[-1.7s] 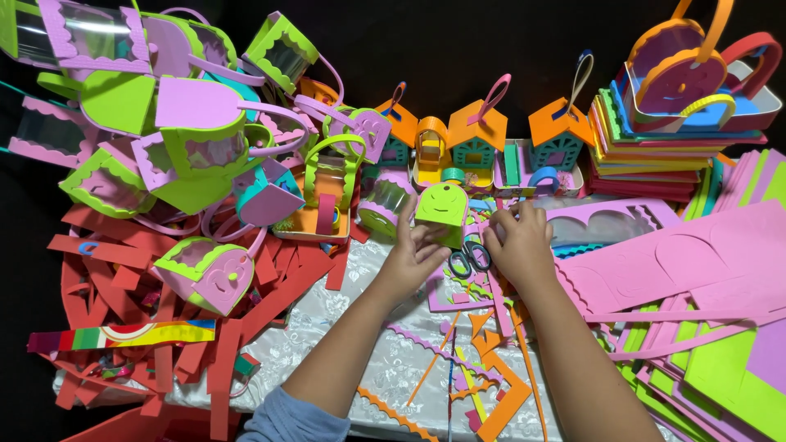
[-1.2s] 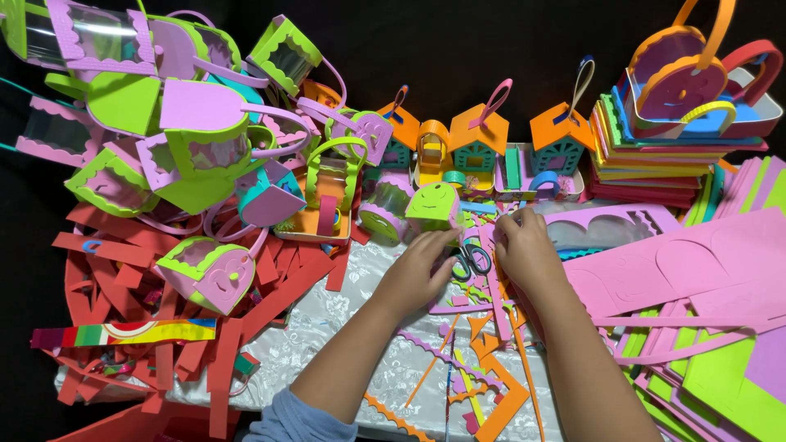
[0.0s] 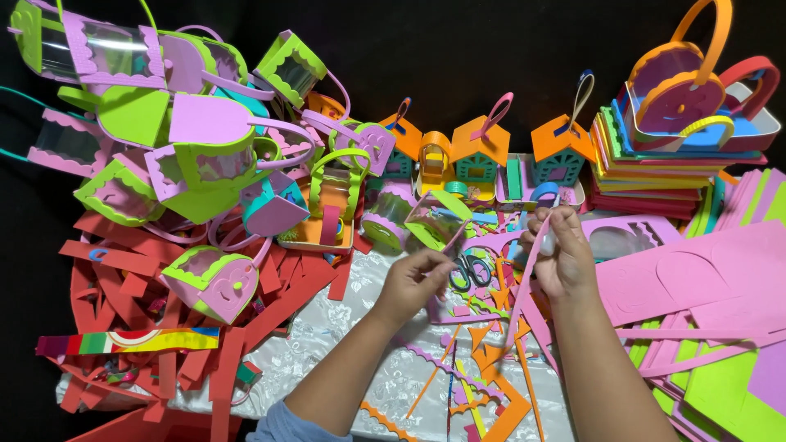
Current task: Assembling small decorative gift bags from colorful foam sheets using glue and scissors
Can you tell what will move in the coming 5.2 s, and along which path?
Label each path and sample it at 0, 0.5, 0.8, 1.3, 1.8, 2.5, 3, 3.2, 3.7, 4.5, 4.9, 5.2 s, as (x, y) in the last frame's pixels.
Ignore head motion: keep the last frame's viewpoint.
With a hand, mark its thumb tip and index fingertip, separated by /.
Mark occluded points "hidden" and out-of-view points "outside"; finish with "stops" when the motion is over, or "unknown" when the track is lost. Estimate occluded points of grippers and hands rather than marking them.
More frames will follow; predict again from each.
pink scalloped foam strip: (527, 277) (483, 277) (466, 267) (472, 295) stops
small white glue bottle: (545, 241) (520, 245) (531, 232) (539, 227) (540, 237) (539, 236) (541, 236) (542, 235) (539, 240) (532, 245) stops
left hand: (449, 268)/(453, 266) (471, 290)/(486, 284) (471, 289)/(482, 281) (475, 322)/(485, 315) (468, 326)/(479, 320) stops
right hand: (553, 213)/(554, 217) (528, 221)/(530, 225) (540, 226)/(556, 202) (540, 229)/(533, 219) (533, 234)/(526, 232) (533, 234)/(526, 235) (536, 232)/(528, 235) (537, 231)/(529, 234) (532, 237)/(525, 241) (520, 241)/(510, 248) (517, 243)/(505, 249) (523, 240)/(511, 248)

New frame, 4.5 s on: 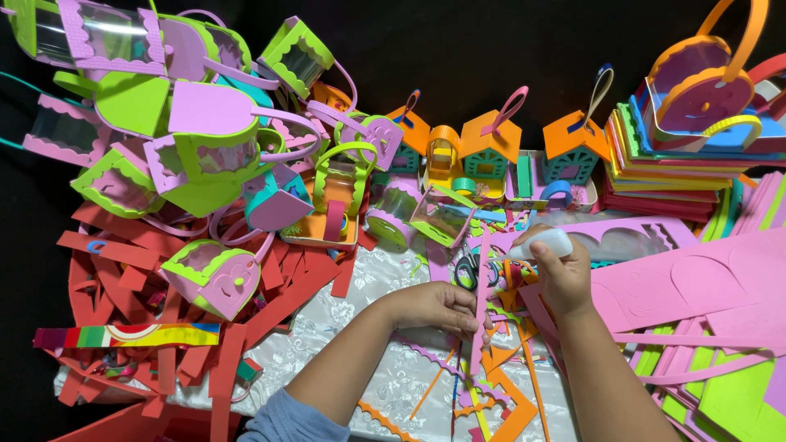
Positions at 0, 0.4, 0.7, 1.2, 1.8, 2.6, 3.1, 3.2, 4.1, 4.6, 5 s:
pink scalloped foam strip: (480, 301) (479, 299) (480, 299) (481, 300) (482, 299) (480, 294) (475, 285) (475, 278) (452, 254) (446, 249) (437, 241)
small white glue bottle: (544, 246) (539, 248) (545, 245) (548, 243) (552, 237) (541, 252) (532, 257) stops
left hand: (479, 327)/(489, 323) (480, 326)/(490, 322) (479, 326)/(489, 322) (479, 326)/(491, 321) (480, 329)/(492, 323) (479, 320)/(490, 316) (479, 307)/(488, 303) (479, 304)/(487, 300) (469, 280)/(476, 268) (463, 271)/(472, 259) (457, 259)/(464, 247)
right hand: (533, 241)/(522, 248) (529, 243)/(516, 249) (536, 241)/(522, 248) (539, 237)/(526, 243) (544, 235)/(534, 236) (529, 249)/(517, 255) (517, 254)/(504, 260) stops

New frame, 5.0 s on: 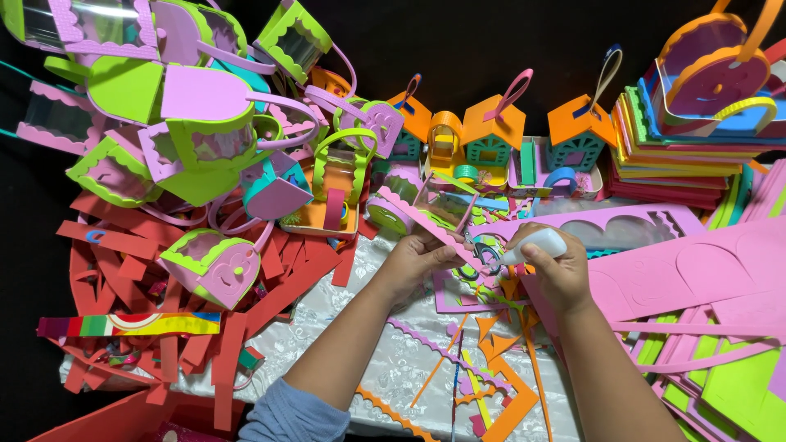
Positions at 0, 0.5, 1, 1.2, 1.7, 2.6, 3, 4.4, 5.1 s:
green and pink foam gift bag with clear window: (445, 204) (445, 204) (445, 204) (445, 204) (445, 204) (445, 204) (436, 209) (445, 223) (442, 236)
pink scalloped foam strip: (436, 231) (431, 226) (478, 223) (502, 255) (465, 239) (496, 217) (552, 202) (510, 234) (479, 246)
small white glue bottle: (537, 247) (553, 227) (524, 219) (524, 217) (518, 211) stops
left hand: (456, 249)/(464, 237) (451, 246)/(458, 235) (458, 266)/(462, 247) (462, 264)/(466, 247) (450, 248)/(449, 239) (428, 241)/(414, 223) (445, 239)/(465, 218) (443, 242)/(406, 194) (439, 255)/(441, 208)
right hand: (522, 243)/(510, 250) (543, 222)/(545, 216) (525, 226)/(545, 218) (530, 221)/(552, 203) (479, 249)/(471, 238) (504, 225)/(506, 216) (552, 206)/(556, 200) (513, 228)/(505, 230) (501, 262)/(496, 252)

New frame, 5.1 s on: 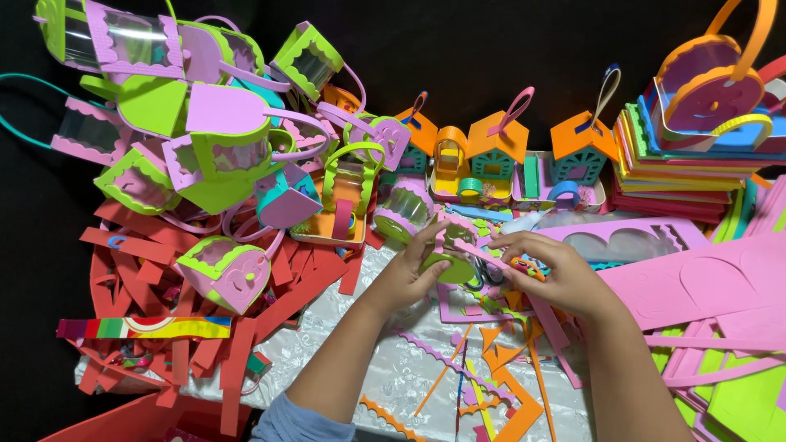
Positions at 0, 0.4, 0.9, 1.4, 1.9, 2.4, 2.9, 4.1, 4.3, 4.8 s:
green and pink foam gift bag with clear window: (448, 247) (443, 241) (445, 241) (447, 244) (451, 245) (454, 249) (456, 249) (459, 280) (458, 281) (453, 275)
pink scalloped foam strip: (484, 257) (483, 262) (484, 262) (486, 263) (487, 262) (493, 267) (492, 268) (501, 308) (503, 310) (496, 303)
left hand: (445, 265)/(447, 219) (446, 273)/(455, 240) (452, 272)/(464, 244) (448, 271)/(455, 254) (450, 269)/(459, 258) (452, 264)/(458, 252) (454, 264)/(460, 253) (462, 264)/(467, 245) (460, 264)/(464, 254) (453, 259)/(455, 249)
right hand: (505, 273)/(501, 263) (506, 275)/(505, 268) (502, 276)/(500, 265) (501, 275)/(497, 266) (500, 273)/(496, 263) (493, 272)/(483, 262) (489, 269)/(479, 264) (482, 275)/(472, 266) (482, 274)/(470, 269) (490, 272)/(468, 256)

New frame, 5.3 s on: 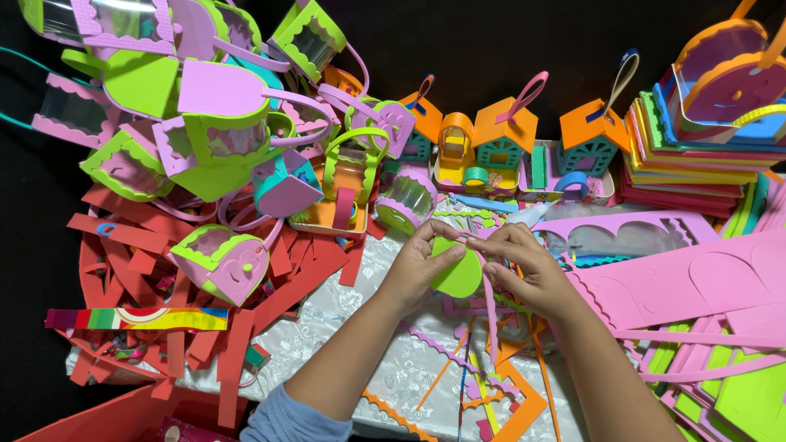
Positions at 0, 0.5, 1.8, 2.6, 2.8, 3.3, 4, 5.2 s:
green and pink foam gift bag with clear window: (456, 264) (449, 256) (445, 251) (452, 251) (455, 254) (460, 263) (480, 255) (478, 250)
pink scalloped foam strip: (488, 289) (490, 280) (464, 272) (463, 266) (472, 275) (479, 283) (495, 286) (478, 284)
left hand: (462, 248)/(456, 234) (452, 236)/(444, 228) (437, 228)/(431, 224) (440, 230)/(433, 226) (448, 231)/(440, 224) (451, 240)/(445, 231) (461, 288)/(465, 213) (459, 281)/(486, 253)
right hand: (486, 264)/(472, 241) (484, 256)/(472, 242) (464, 262)/(458, 242) (456, 272)/(463, 238) (460, 283)/(464, 243) (458, 304)/(455, 243) (479, 287)/(493, 230) (473, 286)/(481, 236)

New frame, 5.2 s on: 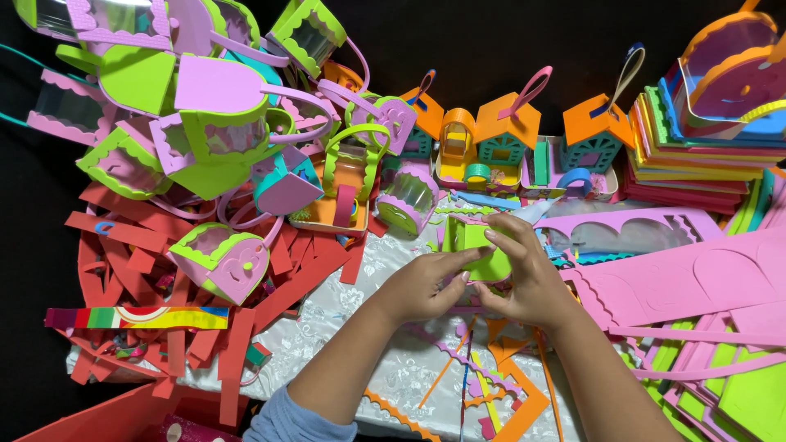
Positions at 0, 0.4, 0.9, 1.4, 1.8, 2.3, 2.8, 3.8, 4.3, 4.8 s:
green and pink foam gift bag with clear window: (479, 248) (480, 249) (483, 246) (478, 244) (485, 230) (478, 229) (461, 228) (418, 212) (427, 215) (440, 216)
pink scalloped foam strip: (479, 282) (480, 283) (480, 225) (478, 232) (489, 227) (504, 244) (482, 244) (426, 209) (440, 215) (445, 227)
black-handled scissors: hidden hidden hidden hidden (481, 268) (481, 268) (481, 268) (481, 253) (494, 247) (501, 269)
left hand: (460, 279)/(487, 251) (463, 278)/(490, 251) (458, 266)/(470, 219) (457, 261)/(469, 224) (454, 259)/(452, 206) (482, 264)/(441, 200) (461, 247)/(420, 211) (378, 233)/(433, 211) (385, 225)/(440, 209) (426, 230)/(433, 207)
right hand: (474, 284)/(482, 234) (473, 279)/(485, 236) (471, 277)/(499, 244) (469, 273)/(479, 255) (489, 258)/(535, 201) (514, 251)/(532, 202) (486, 250)/(513, 206) (482, 265)/(500, 262) (499, 257)/(502, 247) (506, 284)/(475, 281)

